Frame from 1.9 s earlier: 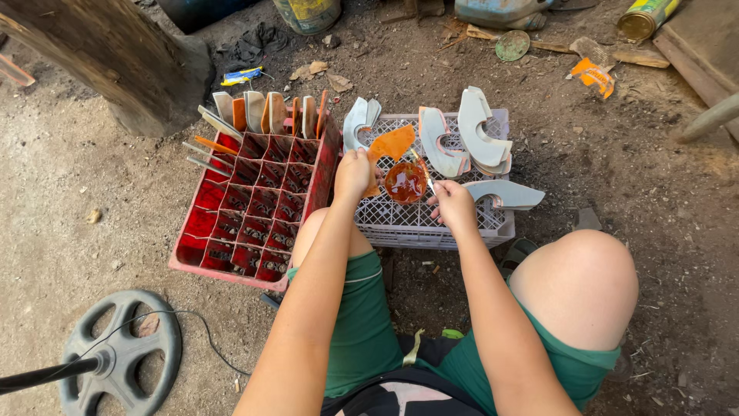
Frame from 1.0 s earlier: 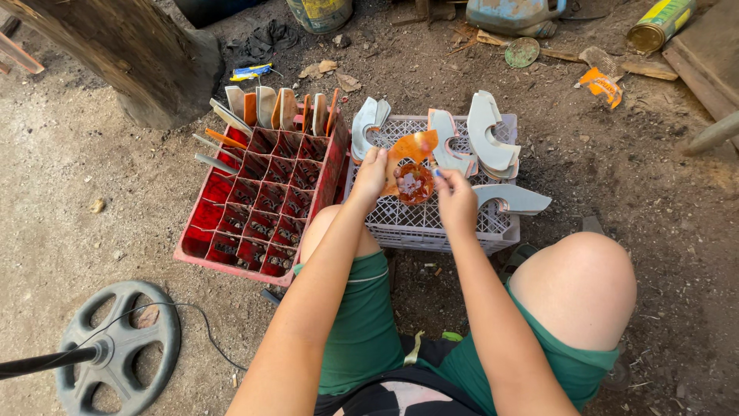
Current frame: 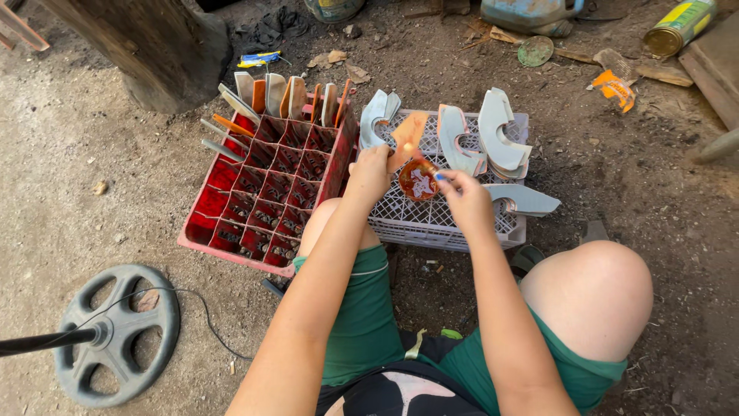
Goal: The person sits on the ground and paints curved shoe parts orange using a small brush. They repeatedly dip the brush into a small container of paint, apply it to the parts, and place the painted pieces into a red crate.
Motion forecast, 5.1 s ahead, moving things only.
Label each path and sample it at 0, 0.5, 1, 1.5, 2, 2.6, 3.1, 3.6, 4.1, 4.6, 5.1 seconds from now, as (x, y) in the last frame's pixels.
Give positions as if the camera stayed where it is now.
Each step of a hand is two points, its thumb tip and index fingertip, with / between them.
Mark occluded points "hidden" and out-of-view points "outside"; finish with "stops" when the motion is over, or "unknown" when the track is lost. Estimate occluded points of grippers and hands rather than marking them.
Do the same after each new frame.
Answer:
orange painted curved shoe part: (408, 135) (422, 157) (431, 157) (431, 157) (412, 142) (415, 153) (407, 158) (419, 161) (414, 156) (416, 149) (398, 135)
small white and blue brush: (430, 169) (456, 163) (437, 173) (462, 160) (429, 189) (456, 171) (445, 169) (446, 170) (434, 177) (448, 173) (450, 166)
left hand: (389, 171)/(389, 152) (394, 185)/(400, 170) (396, 184)/(406, 167) (401, 188)/(405, 171) (395, 171)/(408, 138) (391, 182)/(395, 164) (381, 180)/(388, 167) (394, 186)/(401, 169) (389, 184)/(396, 166) (391, 183)/(394, 163) (382, 144)/(376, 147)
right hand: (443, 183)/(445, 174) (451, 183)/(454, 178) (444, 183)/(447, 179) (464, 175)/(468, 170) (432, 196)/(432, 190) (460, 181)/(464, 178) (452, 184)/(456, 181) (448, 187)/(451, 183) (447, 185)/(450, 181) (457, 187)/(457, 184) (459, 182)/(458, 178)

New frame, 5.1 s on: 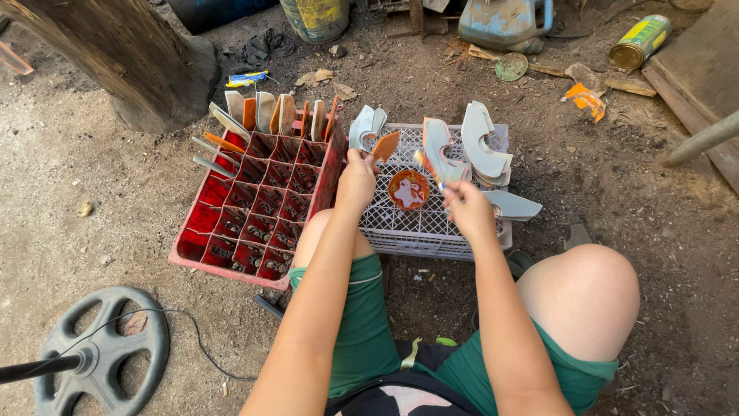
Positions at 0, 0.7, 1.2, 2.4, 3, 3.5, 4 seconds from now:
orange painted curved shoe part: (385, 148) (409, 152) (405, 154) (434, 167) (401, 151) (399, 155) (413, 156)
small white and blue brush: (435, 177) (414, 178) (432, 173) (473, 120) (433, 183) (438, 172) (421, 187)
left hand: (369, 158)/(364, 160) (384, 158)/(376, 162) (378, 156)/(376, 160) (404, 186)/(428, 150) (377, 179)/(378, 166) (375, 180)/(378, 171) (385, 182)/(390, 171)
right hand: (445, 192)/(443, 188) (423, 192)/(423, 176) (440, 188)/(441, 177) (468, 145)/(467, 150) (442, 188)/(450, 187) (446, 181)/(451, 174) (439, 188)/(443, 182)

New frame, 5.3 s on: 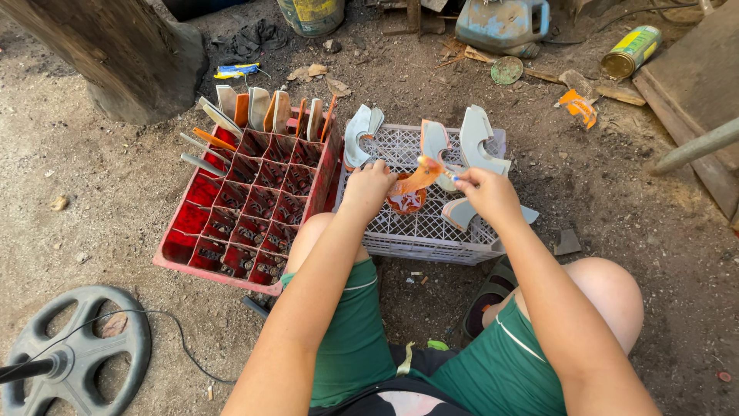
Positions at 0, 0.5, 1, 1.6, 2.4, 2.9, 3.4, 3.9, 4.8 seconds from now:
orange painted curved shoe part: (416, 180) (410, 162) (411, 162) (396, 166) (394, 166) (389, 167) (396, 168) (396, 168) (391, 166)
small white and blue brush: (446, 173) (459, 157) (442, 181) (441, 150) (443, 162) (432, 181) (435, 153) (437, 149) (425, 193)
left hand: (384, 185)/(390, 180) (378, 187)/(385, 176) (378, 185)/(385, 176) (389, 158)/(406, 164) (384, 167)/(403, 166) (381, 171)/(400, 168) (385, 171)/(407, 167) (385, 175)/(409, 170) (376, 171)/(401, 168)
right hand: (460, 180)/(463, 176) (464, 172)/(470, 170) (452, 188)/(455, 189) (452, 171)/(451, 164) (450, 180)/(451, 175) (439, 188)/(443, 186) (437, 176)/(440, 168) (445, 168)/(446, 162) (436, 197)/(438, 195)

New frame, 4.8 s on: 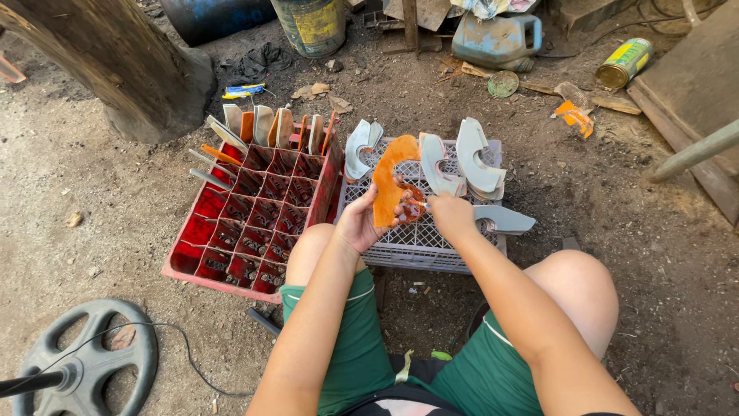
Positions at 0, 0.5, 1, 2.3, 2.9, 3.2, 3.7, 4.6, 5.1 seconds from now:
orange painted curved shoe part: (386, 178) (377, 175) (393, 185) (387, 178) (388, 180) (388, 180) (388, 178) (318, 177) (235, 189)
small white and blue brush: (421, 205) (433, 173) (420, 182) (428, 168) (438, 162) (435, 161) (423, 198) (406, 215) (328, 207)
left hand: (372, 183)/(396, 179) (366, 180)/(386, 175) (380, 186)/(399, 182) (376, 182)/(398, 178) (376, 183)/(400, 180) (373, 184)/(397, 180) (372, 195)/(400, 184) (319, 182)/(323, 160) (235, 194)/(241, 170)
right hand: (433, 208)/(434, 207) (443, 192)/(448, 183) (432, 192)/(435, 185) (437, 187)/(438, 186) (449, 178)/(449, 171) (446, 174)/(448, 164) (430, 201)/(438, 204) (399, 203)/(406, 184) (256, 191)/(256, 168)

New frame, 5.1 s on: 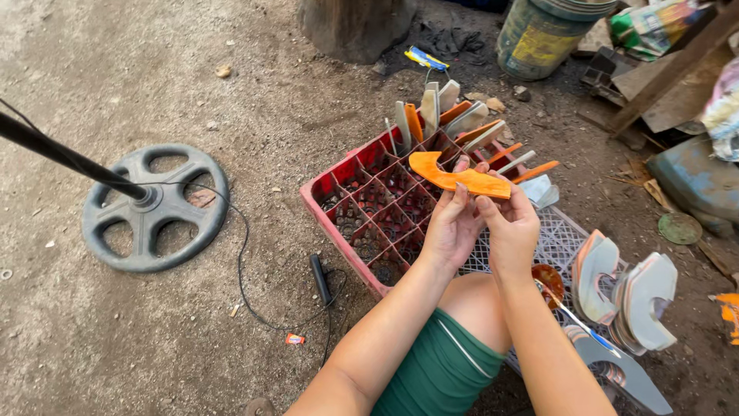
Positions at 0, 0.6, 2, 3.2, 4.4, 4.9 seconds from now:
orange painted curved shoe part: (455, 178) (462, 152) (401, 126) (392, 126) stops
left hand: (458, 186)/(465, 161) (431, 196)/(431, 177) (409, 105)/(412, 81) (385, 107)/(383, 96) (374, 103)/(370, 90) (439, 94)/(437, 61)
right hand: (479, 197)/(491, 175) (473, 153)/(485, 128) (404, 121)/(397, 112) (396, 111)/(400, 99) (512, 206)/(509, 199) (605, 248)/(608, 238)

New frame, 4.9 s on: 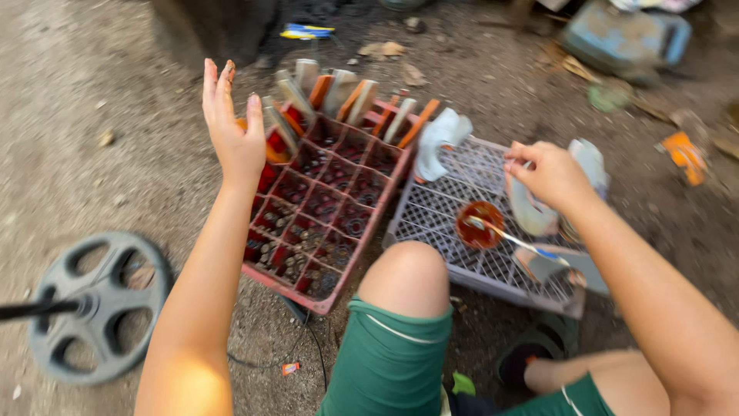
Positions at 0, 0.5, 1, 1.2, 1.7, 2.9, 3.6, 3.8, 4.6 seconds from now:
bunch of grey and pale orange shoe parts: (563, 261) (563, 261) (535, 243) (543, 248) (534, 270) (442, 194) (438, 199) (444, 189) (419, 158)
single grey curved shoe part: hidden hidden hidden hidden hidden (496, 328) (486, 328) (486, 326) (449, 249)
left hand: (259, 98)/(232, 65) (574, 272)/(577, 248) (514, 278)/(505, 259) (512, 277)/(504, 257) (535, 293)/(531, 282) (471, 227)/(468, 208) (464, 220)/(460, 202) (465, 215)/(462, 196) (403, 201)/(413, 197)
right hand: (508, 171)/(508, 159) (602, 260)/(606, 245) (572, 269)/(577, 251) (582, 273)/(584, 255) (578, 295)/(579, 274) (479, 328)/(489, 329) (498, 320)/(518, 307) (492, 317)/(499, 313) (470, 295)/(475, 297)

